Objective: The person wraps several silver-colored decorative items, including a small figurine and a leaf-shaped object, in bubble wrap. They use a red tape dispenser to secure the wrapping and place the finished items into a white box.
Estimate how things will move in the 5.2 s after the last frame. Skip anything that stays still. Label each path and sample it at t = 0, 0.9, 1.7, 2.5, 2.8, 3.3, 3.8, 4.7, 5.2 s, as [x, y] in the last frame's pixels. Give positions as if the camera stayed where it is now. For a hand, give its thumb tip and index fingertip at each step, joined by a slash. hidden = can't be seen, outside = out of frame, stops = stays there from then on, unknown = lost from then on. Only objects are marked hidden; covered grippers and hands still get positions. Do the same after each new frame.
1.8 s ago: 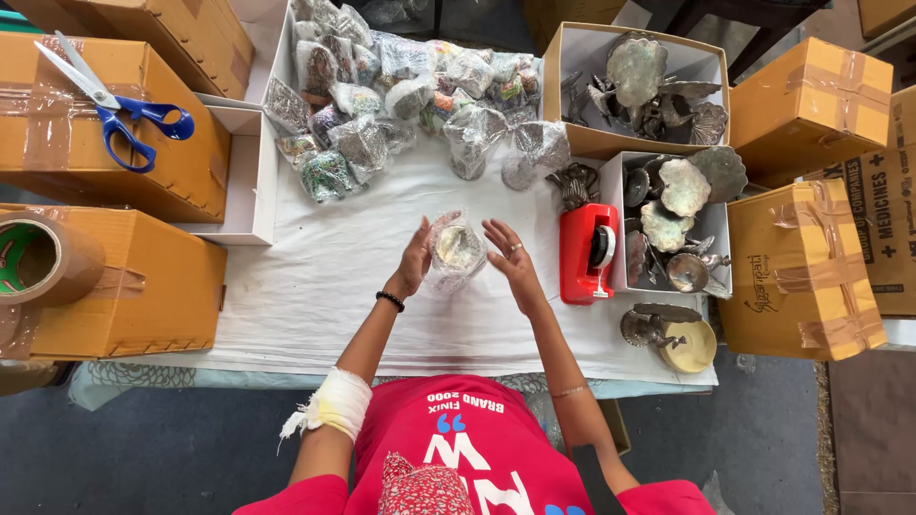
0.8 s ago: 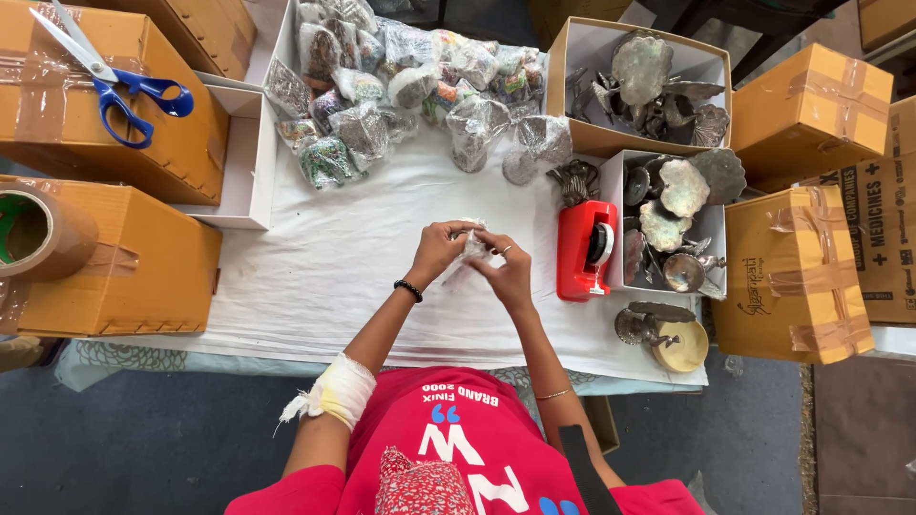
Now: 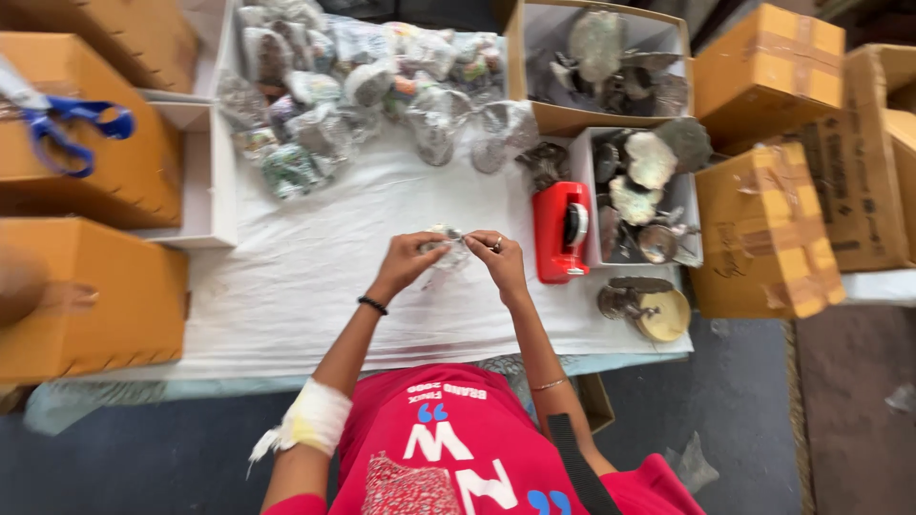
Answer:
bubble-wrapped silver ornament: [449, 250] [435, 248] [438, 248] [434, 261] [421, 251] [422, 251] [424, 270] [431, 266] [432, 271]
left hand: [445, 251]/[444, 241] [440, 243]/[433, 222] [431, 240]/[428, 223] [436, 262]/[439, 243] [421, 297]/[440, 287] [379, 317]/[383, 311] [412, 245]/[411, 258] [422, 261]/[416, 263] [425, 261]/[414, 245]
right hand: [468, 241]/[467, 238] [569, 289]/[563, 294] [437, 248]/[446, 236] [493, 235]/[474, 237] [468, 258]/[455, 259] [418, 217]/[431, 213] [427, 262]/[433, 250] [580, 253]/[572, 254] [568, 280]/[569, 283]

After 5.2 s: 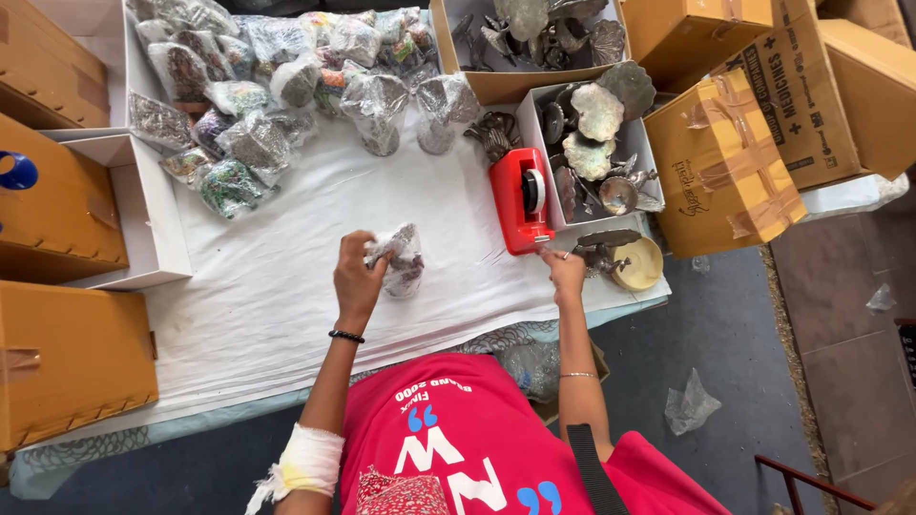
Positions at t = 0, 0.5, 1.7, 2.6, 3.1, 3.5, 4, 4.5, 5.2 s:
bubble-wrapped silver ornament: [399, 262] [405, 260] [356, 181] [321, 129] stops
silver peacock figurine with fan tail: [522, 19] [522, 19] [522, 19] outside [422, 285] [351, 272] [389, 244] stops
clear bubble wrap sheet: hidden hidden hidden hidden hidden [555, 354] [583, 343] [602, 302] [462, 249]
left hand: [389, 254]/[374, 239] [397, 260]/[394, 231] [346, 166]/[342, 145] [385, 249]/[375, 225] [409, 258]/[431, 250] [360, 281]/[366, 275] [438, 269]/[435, 261] [578, 281]/[587, 277] [317, 256]/[327, 252]
right hand: [540, 248]/[542, 251] [458, 270]/[451, 275] [448, 295]/[444, 308] outside/[531, 2] [468, 262]/[460, 254] [534, 368]/[527, 357] [601, 351]/[610, 350] [620, 327]/[629, 306] [512, 235]/[513, 218]

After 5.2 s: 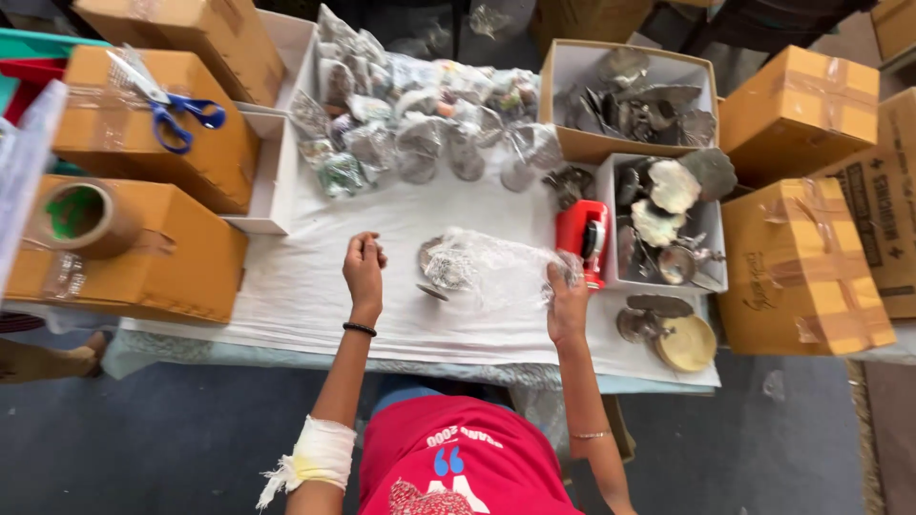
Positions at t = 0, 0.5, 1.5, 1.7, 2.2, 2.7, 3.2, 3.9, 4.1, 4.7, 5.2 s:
silver peacock figurine with fan tail: [441, 266] [441, 266] [441, 266] [439, 254] [504, 255] [447, 282] [475, 282] [526, 278] stops
small dark silver ribbed figurine: [568, 185] [568, 185] [568, 185] [568, 185] [568, 185] [568, 185] [568, 185] [568, 185] [568, 185] [578, 173] [586, 161]
clear bubble wrap sheet: [501, 266] [411, 230] [370, 223] [352, 236] [424, 260] [438, 281] [441, 274] [478, 310] [461, 258] [431, 263] [411, 266]
left hand: [376, 239]/[386, 238] [424, 274]/[429, 255] [382, 263]/[385, 261] [385, 266]/[385, 258] [455, 298]/[467, 276] [464, 342]/[473, 327] [410, 303]/[398, 280] [479, 332]/[480, 316] [442, 297]/[453, 283] [434, 327]/[437, 293] [435, 312]/[430, 295]
right hand: [551, 265]/[557, 251] [465, 212]/[459, 203] [460, 188]/[452, 199] [420, 254]/[449, 227] [511, 268]/[513, 249] [464, 274]/[461, 279] [490, 282]/[482, 263] [505, 325]/[493, 296] [517, 310]/[510, 296] [554, 199]/[585, 166] [579, 166]/[602, 153]

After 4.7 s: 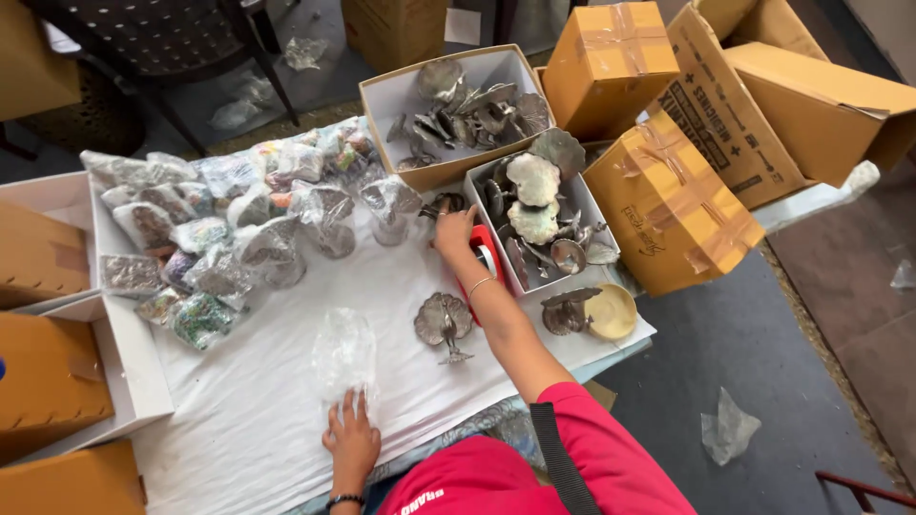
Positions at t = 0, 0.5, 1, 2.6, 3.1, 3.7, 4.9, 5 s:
small dark silver ribbed figurine: [444, 210] [442, 205] [385, 336] [386, 359] [386, 359] [358, 378] [179, 454] [170, 465]
clear bubble wrap sheet: [345, 358] [327, 368] [334, 368] [323, 372] stops
left hand: [374, 431]/[362, 394] [370, 412]/[356, 397] [382, 407]/[342, 376] [370, 413]/[322, 398] [329, 448]/[295, 413] [339, 408]/[302, 369] [300, 435]/[245, 400] [299, 438]/[242, 403]
right hand: [433, 245]/[448, 201] [437, 215]/[452, 193] [395, 362]/[387, 332] [496, 446]/[460, 417] [303, 418]/[291, 390] [358, 404]/[347, 365] [291, 410]/[267, 403] [293, 407]/[269, 404]

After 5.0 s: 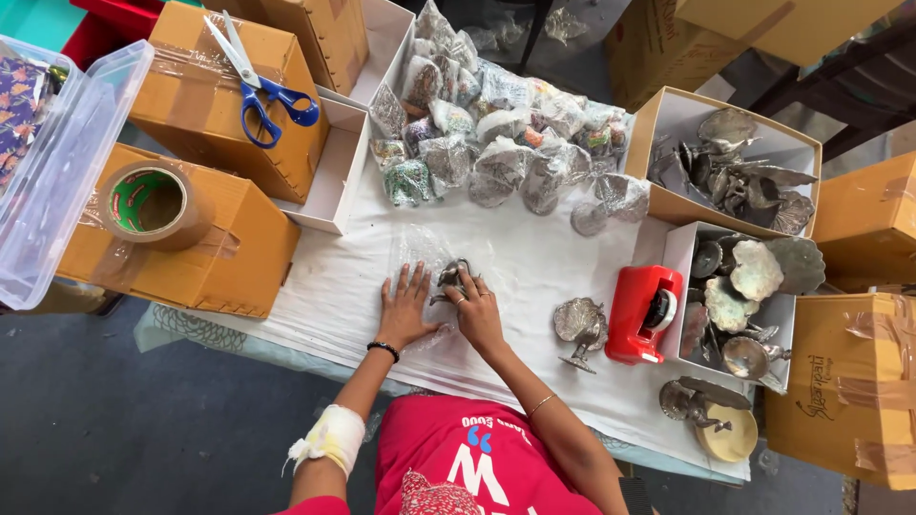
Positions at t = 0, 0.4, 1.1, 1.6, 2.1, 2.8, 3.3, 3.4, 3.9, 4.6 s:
small dark silver ribbed figurine: [454, 280] [458, 288] [496, 298] [496, 298] [496, 298] [496, 298] [496, 298] [496, 298] [505, 265] [498, 247]
clear bubble wrap sheet: [441, 280] [441, 280] [448, 283] [471, 293] [473, 294] [477, 294] [478, 279] [479, 276] [468, 284] [465, 293]
left hand: [441, 326]/[426, 269] [442, 323]/[419, 269] [461, 331]/[439, 306] [478, 326]/[464, 280] [471, 309]/[467, 284] [425, 348]/[449, 328] [427, 271]/[429, 275] [433, 273]/[434, 272] [479, 295]/[486, 294] [478, 284]/[488, 268]
right hand: [463, 301]/[451, 285] [449, 309]/[447, 280] [507, 324]/[502, 315] [463, 370]/[459, 364] [519, 338]/[514, 331] [519, 338]/[511, 328] [531, 292]/[533, 295] [531, 292]/[534, 294] [503, 265]/[499, 225] [499, 284]/[489, 275]

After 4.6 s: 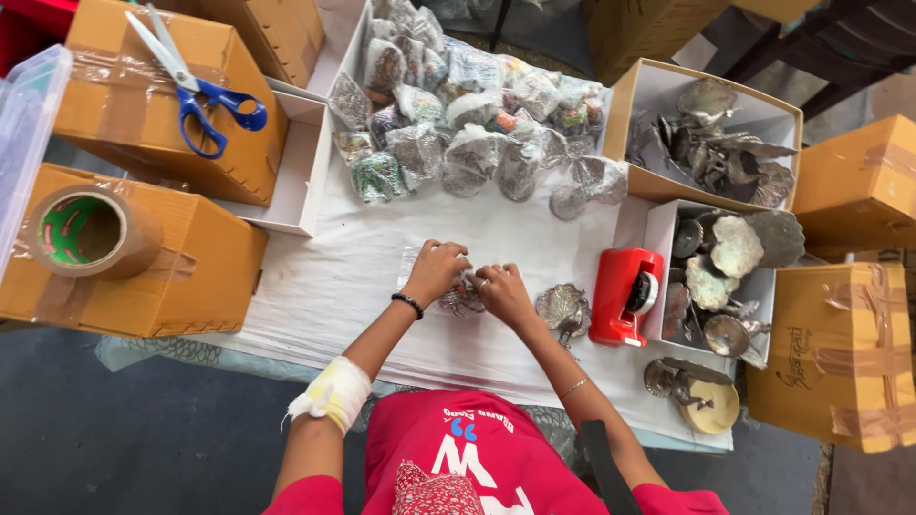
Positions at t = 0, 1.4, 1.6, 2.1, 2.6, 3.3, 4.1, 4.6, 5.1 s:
small dark silver ribbed figurine: [461, 293] [488, 348] [498, 348] [521, 348] [522, 327] [508, 335] [511, 342] stops
left hand: [458, 285]/[467, 269] [454, 282]/[470, 286] [453, 298]/[464, 299] [449, 319]/[470, 295] [466, 312]/[466, 282] [464, 301]/[467, 295] stops
right hand: [479, 286]/[468, 278] [467, 322]/[466, 316] [468, 326]/[460, 318] [491, 331]/[481, 323] [656, 337]/[641, 336] [618, 376]/[621, 381] [619, 355]/[614, 351] [614, 350]/[609, 346] [622, 373]/[634, 370]

